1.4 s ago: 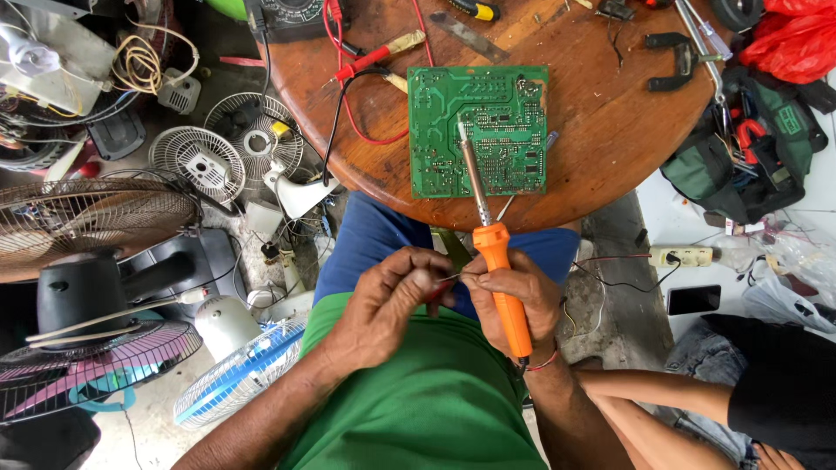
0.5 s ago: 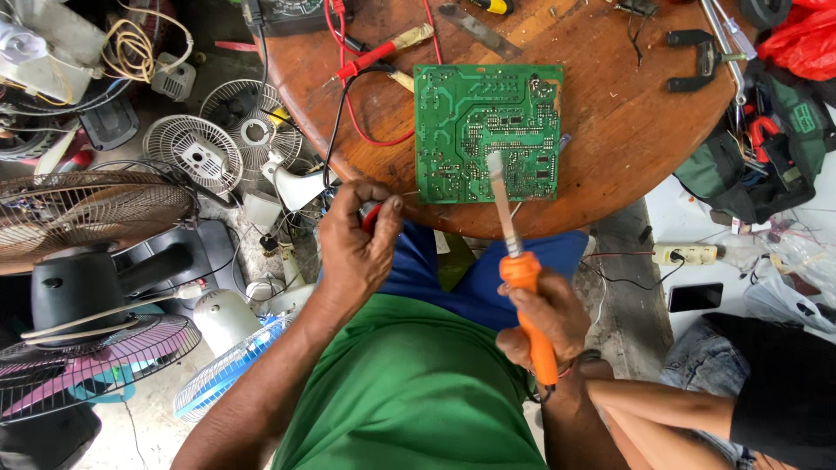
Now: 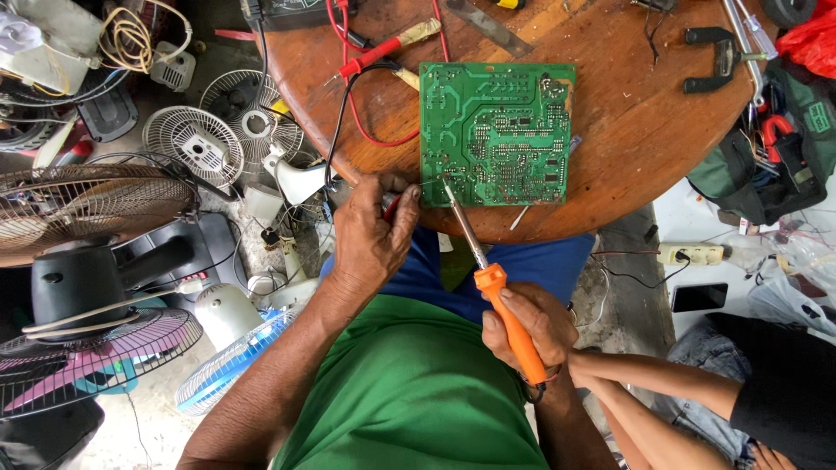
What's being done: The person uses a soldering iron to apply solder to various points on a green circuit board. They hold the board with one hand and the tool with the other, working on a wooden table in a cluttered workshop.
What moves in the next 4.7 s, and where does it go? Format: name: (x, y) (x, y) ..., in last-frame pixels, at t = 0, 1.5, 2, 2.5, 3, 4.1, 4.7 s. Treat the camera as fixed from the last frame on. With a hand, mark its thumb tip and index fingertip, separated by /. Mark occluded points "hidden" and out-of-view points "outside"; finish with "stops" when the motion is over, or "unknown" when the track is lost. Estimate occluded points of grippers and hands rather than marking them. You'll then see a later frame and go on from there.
orange soldering iron: (492, 283) (495, 273) (498, 269) (500, 267) (501, 270) (489, 278) (487, 275)
right hand: (480, 314)/(500, 292) (497, 306)/(507, 282) (503, 300)/(513, 278) (505, 298)/(513, 273) (505, 299)/(514, 277) (489, 308)/(488, 290) (485, 306)/(487, 289)

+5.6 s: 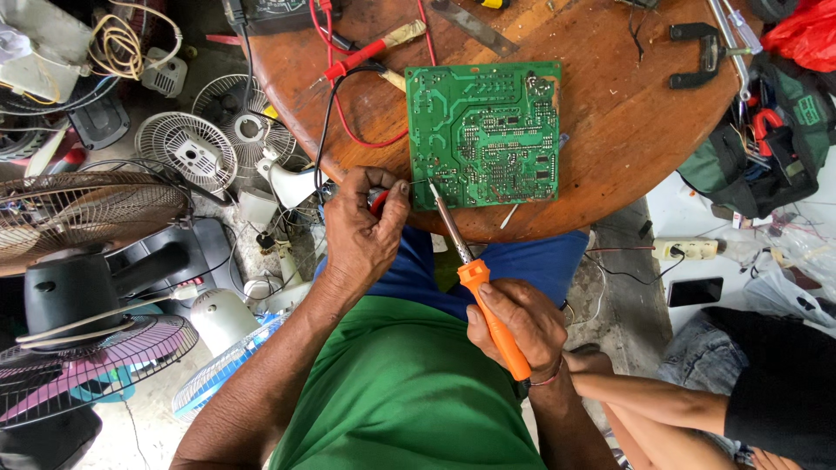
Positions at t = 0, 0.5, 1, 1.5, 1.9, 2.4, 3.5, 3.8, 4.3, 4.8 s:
right hand: (469, 309)/(479, 286) (475, 310)/(485, 287) (481, 309)/(491, 287) (476, 308)/(487, 289) (483, 305)/(491, 282) (490, 299)/(497, 278) (486, 302)/(494, 278) (485, 303)/(493, 281) (481, 302)/(490, 279) (475, 305)/(485, 283)

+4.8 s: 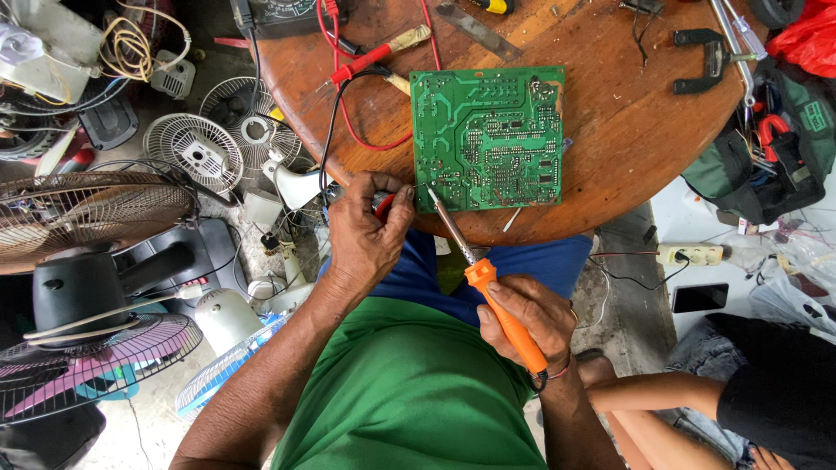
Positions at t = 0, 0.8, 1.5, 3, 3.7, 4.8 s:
orange soldering iron: (482, 275) (483, 278) (480, 277) (475, 281) (472, 280) (458, 279)
right hand: (478, 307)/(487, 286) (480, 310)/(487, 289) (479, 309)/(483, 289) (477, 312)/(472, 297) (476, 306)/(464, 297) (468, 310)/(438, 303)

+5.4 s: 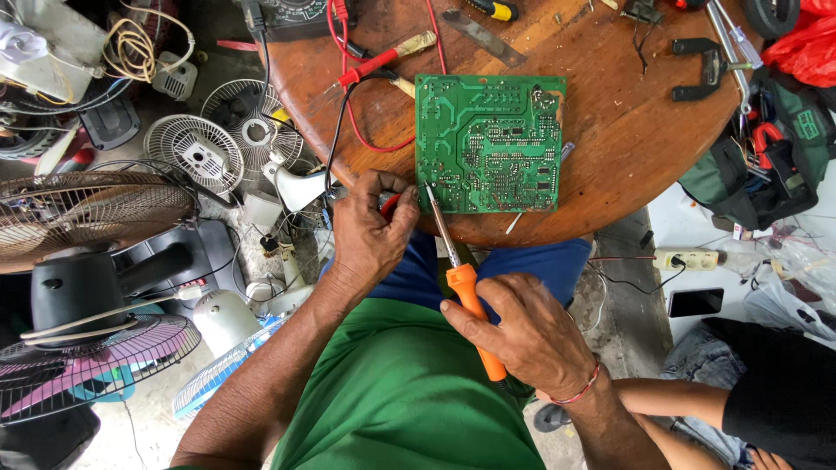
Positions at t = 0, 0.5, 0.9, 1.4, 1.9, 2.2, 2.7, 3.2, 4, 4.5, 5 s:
orange soldering iron: (462, 281) (462, 283) (547, 266) (559, 185) (587, 162) (574, 175) (585, 181) (595, 181) (608, 168) (594, 169) (536, 299)
green circuit board: (489, 144) (489, 144) (489, 144) (489, 141) (497, 124) (492, 129) (500, 136) (505, 141) (513, 126) (498, 137) (485, 144)
red solder wire spool: (389, 202) (391, 201) (386, 197) (377, 187) (412, 209) (409, 201) (410, 204) (412, 206) (463, 200) (441, 213) (408, 226)
left hand: (409, 195)/(401, 193) (411, 193)/(404, 193) (408, 188)/(404, 187) (411, 180)/(408, 186) (425, 170)/(433, 166) (436, 164)/(439, 156) (450, 187)/(448, 185) (461, 198)/(454, 182) (527, 197)/(494, 179) (506, 223)/(479, 204) (437, 228)/(438, 212)
right hand: (475, 308)/(443, 304) (470, 311)/(442, 306) (517, 300)/(518, 293) (528, 208)/(528, 201) (547, 183)/(552, 181) (537, 194)/(541, 195) (545, 198)/(552, 198) (554, 199)/(561, 200) (564, 187)/(582, 184) (555, 190)/(568, 184) (524, 348)/(541, 321)

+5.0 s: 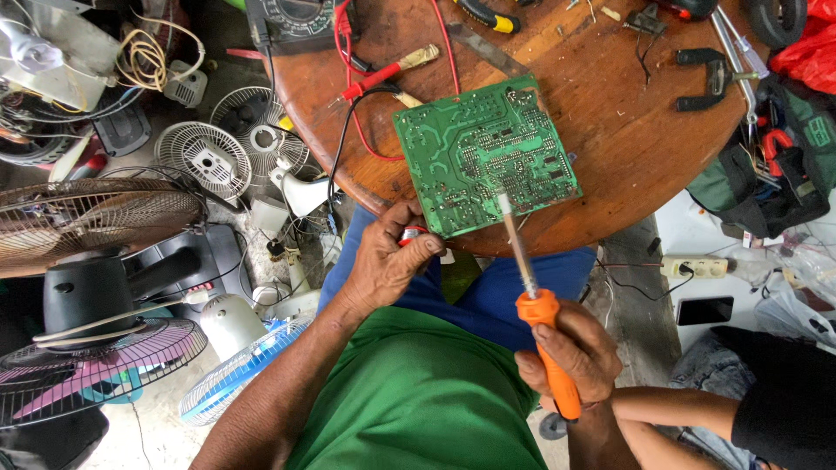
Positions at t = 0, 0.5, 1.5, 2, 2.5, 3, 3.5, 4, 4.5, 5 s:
orange soldering iron: (538, 311) (504, 307) (511, 311) (505, 312) (513, 312) (515, 310) (518, 309) (523, 311) (523, 317) (523, 320)
left hand: (439, 239)/(440, 222) (439, 239)/(441, 208) (444, 249)/(445, 209) (444, 249)/(445, 213) (444, 253)/(443, 216) (445, 252)/(444, 219) (446, 249)/(450, 217) (428, 226)/(442, 223) (433, 229)/(437, 227) (436, 229)/(438, 222)
right hand: (526, 359)/(543, 332) (502, 348)/(520, 320) (516, 350)/(527, 321) (504, 344)/(509, 326) (519, 345)/(521, 326) (521, 344)/(525, 324) (524, 341)/(530, 320) (529, 341)/(535, 322) (530, 348)/(537, 327) (529, 353)/(534, 333)

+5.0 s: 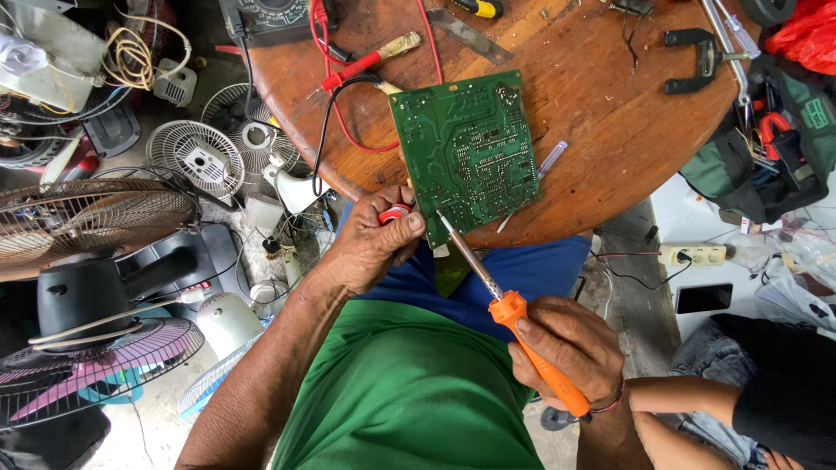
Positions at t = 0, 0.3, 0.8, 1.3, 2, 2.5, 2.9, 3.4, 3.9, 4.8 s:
orange soldering iron: (509, 311) (520, 317) (508, 316) (512, 314) (514, 320) (505, 318) (506, 316) (499, 323) (518, 330) (518, 329)
red solder wire spool: (395, 215) (395, 214) (397, 214) (402, 215) (395, 219) (397, 228) (395, 229) (398, 214) (404, 216) (411, 221)
left hand: (420, 220)/(424, 214) (422, 220)/(429, 215) (423, 220)/(428, 215) (429, 222)/(435, 219) (419, 222)/(420, 227) (414, 226)/(419, 233) (406, 228)/(411, 239) (424, 222)/(426, 213) (436, 216)/(437, 221) (448, 223)/(436, 222)
right hand: (517, 343)/(520, 323) (526, 350)/(531, 331) (510, 348)/(517, 331) (514, 347)/(520, 327) (516, 352)/(522, 335) (511, 356)/(516, 331) (510, 367)/(519, 330) (499, 353)/(503, 344) (504, 380)/(524, 355) (515, 363)/(525, 351)

